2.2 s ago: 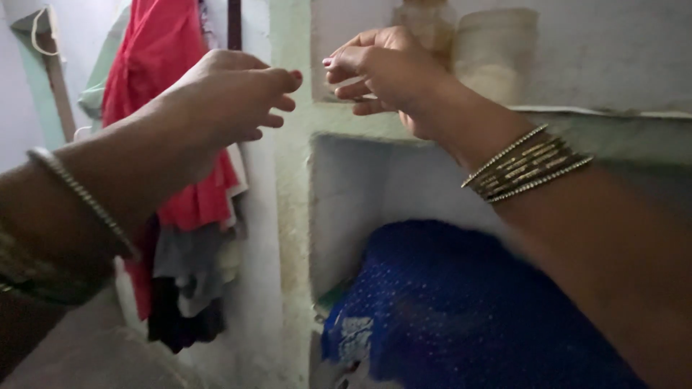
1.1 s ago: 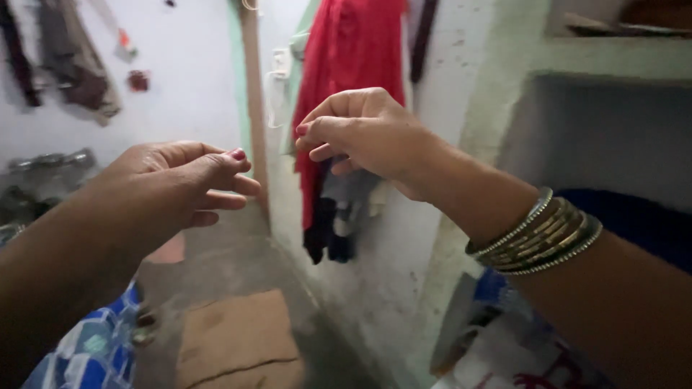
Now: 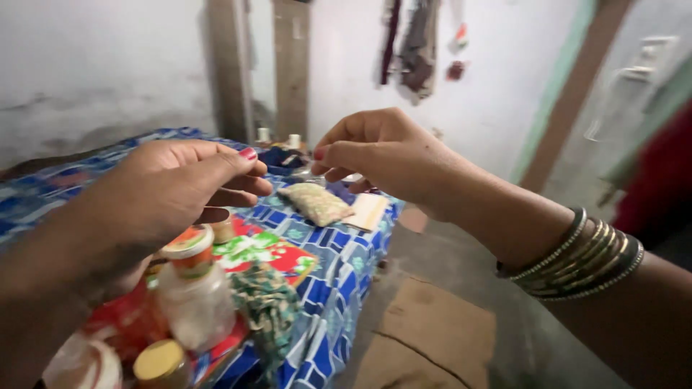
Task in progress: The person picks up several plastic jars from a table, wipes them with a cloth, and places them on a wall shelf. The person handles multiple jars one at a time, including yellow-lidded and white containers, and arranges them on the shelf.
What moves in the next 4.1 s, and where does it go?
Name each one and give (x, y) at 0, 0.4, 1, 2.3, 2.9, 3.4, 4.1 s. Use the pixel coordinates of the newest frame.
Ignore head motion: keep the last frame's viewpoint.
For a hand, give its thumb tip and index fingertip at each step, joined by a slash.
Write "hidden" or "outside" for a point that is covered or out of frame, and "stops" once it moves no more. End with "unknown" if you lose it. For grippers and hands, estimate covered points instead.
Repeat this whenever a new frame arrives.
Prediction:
left hand: (243, 157)/(258, 187) (66, 169)/(100, 198) outside outside outside/(9, 259) outside outside
right hand: (322, 154)/(318, 161) (208, 173)/(207, 179) outside outside outside outside outside

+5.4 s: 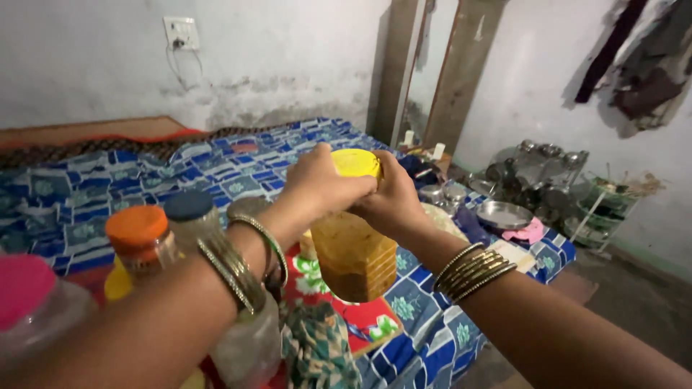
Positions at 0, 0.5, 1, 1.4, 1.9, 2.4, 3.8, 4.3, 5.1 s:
large clear plastic jar with yellow-brown powder: (355, 243) (367, 286) (368, 299) (377, 308) (372, 309) (381, 323) (366, 294) (368, 287) (370, 292)
yellow screw-on jar lid: (354, 164) (360, 220) (366, 237) (369, 242) (373, 242) hidden (359, 237) stops
green and white checkered cloth: (317, 346) outside (347, 383) (376, 333) (354, 347) (366, 340) (345, 333) (343, 327) (336, 347)
left hand: (371, 182)/(330, 163) (336, 340)/(321, 319) (317, 335)/(301, 331) (334, 216)/(325, 209) (364, 211)/(355, 210) (399, 239)/(388, 230) (312, 243)/(315, 237) (319, 236)/(323, 242) (326, 228)/(333, 229)
right hand: (333, 198)/(359, 156) (339, 251)/(372, 202) (343, 266)/(372, 219) (344, 271)/(367, 221) (340, 278)/(366, 223) (354, 261)/(368, 226) (340, 257)/(360, 226) (347, 251)/(376, 217) (352, 265)/(353, 218)

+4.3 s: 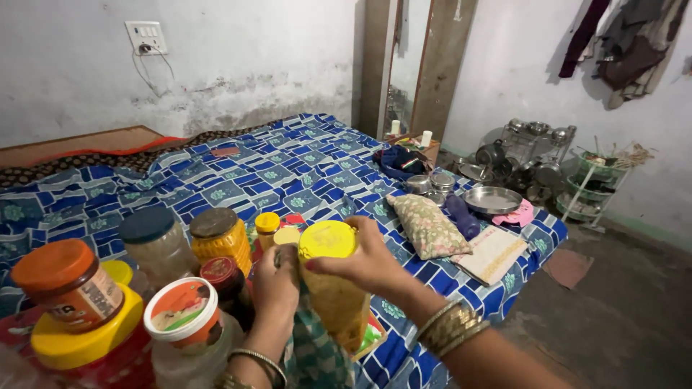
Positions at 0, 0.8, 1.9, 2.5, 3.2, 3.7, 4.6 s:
large clear plastic jar with yellow-brown powder: (336, 299) (338, 305) (344, 303) (346, 310) (342, 301) (341, 304) (335, 298)
yellow screw-on jar lid: (328, 242) (325, 247) (338, 246) stops
green and white checkered cloth: (314, 344) (306, 366) (308, 344) (309, 351) (319, 356) (299, 343) (299, 343)
left hand: (289, 247)/(294, 251) (295, 238)/(304, 238) (308, 237)/(317, 237) (307, 239)/(317, 237) (289, 268)/(293, 274) (375, 262)/(359, 204) (336, 285)/(361, 232)
right hand: (312, 263)/(345, 222) (316, 278)/(321, 226) (324, 276)/(348, 212) (344, 288)/(344, 228) (343, 322)/(352, 247) (337, 320)/(358, 240) (320, 306)/(351, 233)

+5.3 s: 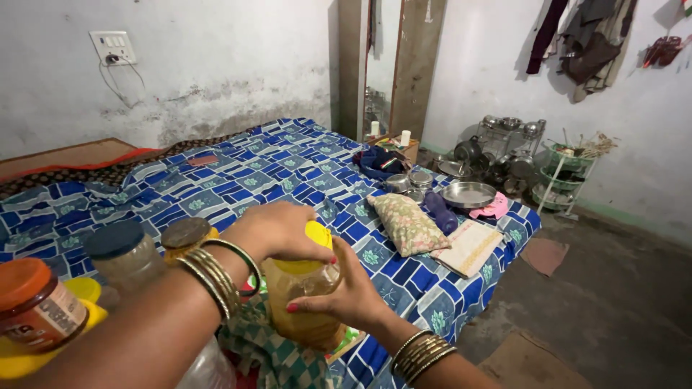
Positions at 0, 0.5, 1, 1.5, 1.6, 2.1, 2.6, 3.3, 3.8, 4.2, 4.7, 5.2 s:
yellow screw-on jar lid: (308, 242) (312, 248) (305, 246) (305, 248) (298, 246) (309, 214) (321, 232) (312, 234) (296, 245) (282, 254) (305, 226) (302, 237)
green and white checkered cloth: (272, 346) (272, 346) (272, 346) (272, 346) (272, 346) (272, 346) (294, 371) (274, 344) (240, 257) (262, 319) (254, 357) (254, 357)
left hand: (325, 265)/(307, 231) (307, 286)/(330, 221) (334, 246)/(287, 222) (303, 281)/(321, 225) (314, 268)/(302, 228) (322, 179)/(298, 215) (269, 307)/(261, 307) (255, 306)/(244, 297) (280, 253)/(274, 216) (244, 239)/(245, 215) (291, 221)/(266, 196) (320, 258)/(291, 216)
right hand: (292, 307)/(328, 235) (294, 308)/(326, 233) (296, 289)/(326, 233) (313, 281)/(319, 229) (312, 283)/(319, 230) (300, 250)/(312, 199) (313, 236)/(297, 230) (325, 210)/(300, 214) (296, 214)/(255, 225) (300, 218)/(256, 227) (329, 196)/(294, 206) (310, 281)/(326, 229)

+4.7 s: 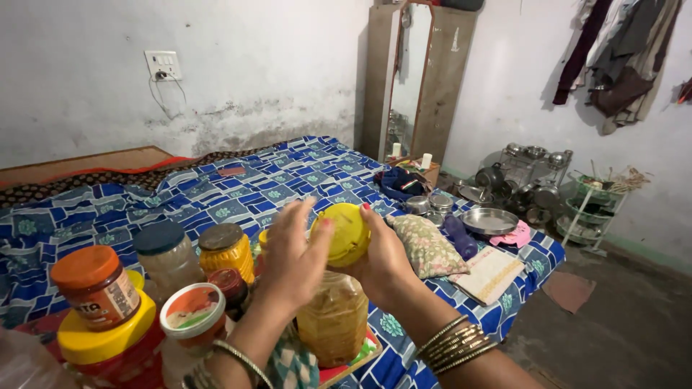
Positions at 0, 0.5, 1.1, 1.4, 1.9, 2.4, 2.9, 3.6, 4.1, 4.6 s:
yellow screw-on jar lid: (341, 234) (335, 245) (337, 247) (338, 252) (339, 253) (340, 258) (340, 261) (338, 249) (337, 248) (337, 254)
left hand: (327, 229)/(305, 204) (352, 266)/(325, 225) (364, 269)/(332, 220) (359, 279)/(336, 222) (362, 280)/(347, 229) (348, 289)/(362, 236) (348, 288)/(359, 243) (360, 264)/(326, 229) (356, 265)/(325, 234) (351, 278)/(331, 238)
right hand: (366, 208)/(332, 215) (341, 287)/(357, 239) (322, 314)/(347, 247) (324, 319)/(351, 251) (325, 320)/(350, 251) (326, 317)/(350, 240) (325, 320)/(350, 244) (326, 320)/(348, 252) stops

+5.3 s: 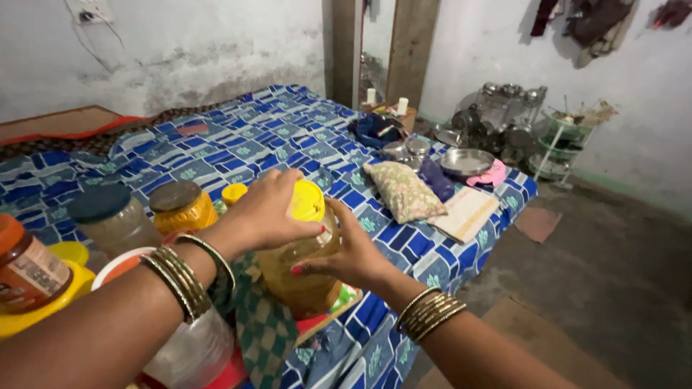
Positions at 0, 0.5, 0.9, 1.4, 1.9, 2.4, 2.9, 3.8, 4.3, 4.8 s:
large clear plastic jar with yellow-brown powder: (299, 265) (321, 273) (345, 305) (492, 324) outside hidden hidden hidden hidden hidden
yellow screw-on jar lid: (299, 202) (326, 184) (362, 197) (576, 179) hidden hidden hidden hidden hidden hidden
left hand: (319, 228)/(298, 172) (344, 222)/(327, 158) (381, 242)/(362, 160) (391, 221)/(426, 205) outside/(663, 259) unknown
right hand: (296, 271)/(321, 199) (319, 323)/(349, 228) (335, 356)/(377, 262) (470, 377)/(520, 279) outside unknown

